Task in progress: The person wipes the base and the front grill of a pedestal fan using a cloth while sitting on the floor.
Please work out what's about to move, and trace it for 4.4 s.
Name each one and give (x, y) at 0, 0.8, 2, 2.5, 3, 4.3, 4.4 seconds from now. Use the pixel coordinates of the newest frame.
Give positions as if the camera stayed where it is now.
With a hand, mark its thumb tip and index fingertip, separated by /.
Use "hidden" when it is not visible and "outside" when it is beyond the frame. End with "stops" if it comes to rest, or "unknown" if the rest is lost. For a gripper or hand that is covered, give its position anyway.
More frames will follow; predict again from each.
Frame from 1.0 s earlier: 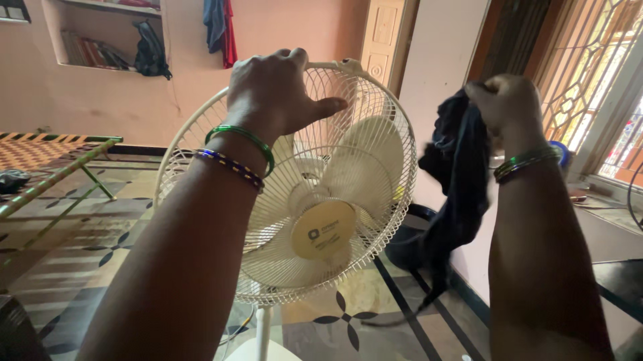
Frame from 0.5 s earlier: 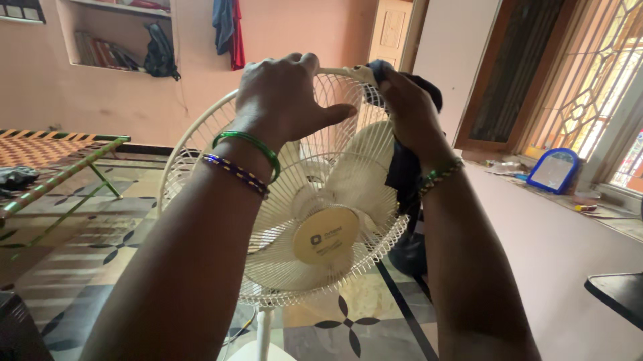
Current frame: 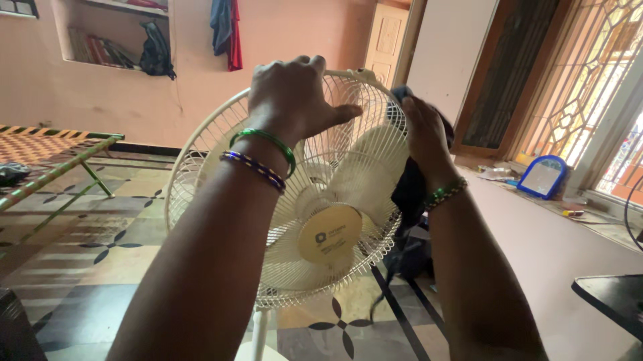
dark cloth: (412, 180) (420, 180) (388, 265) (397, 249) (266, 315) (218, 350) (233, 346)
right hand: (405, 105)/(400, 100) (412, 105)/(402, 99) (417, 207)/(406, 196) (440, 199)/(421, 185) (345, 265)/(327, 246) (269, 295)/(219, 296) (289, 313)/(253, 300)

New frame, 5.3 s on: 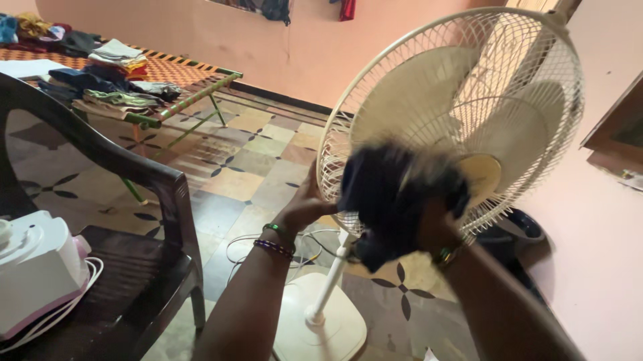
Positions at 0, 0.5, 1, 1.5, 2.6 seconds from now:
dark cloth: (394, 196) (376, 185) (423, 94) (413, 237) (525, 137)
left hand: (347, 205)/(334, 151) (345, 203)/(332, 152) (347, 201)/(332, 150) (341, 201)/(332, 148) (522, 70)/outside
right hand: (359, 181)/(367, 158) (351, 161)/(355, 141) (404, 84)/(399, 59) (419, 252)/(414, 240) (559, 29)/(568, 3)

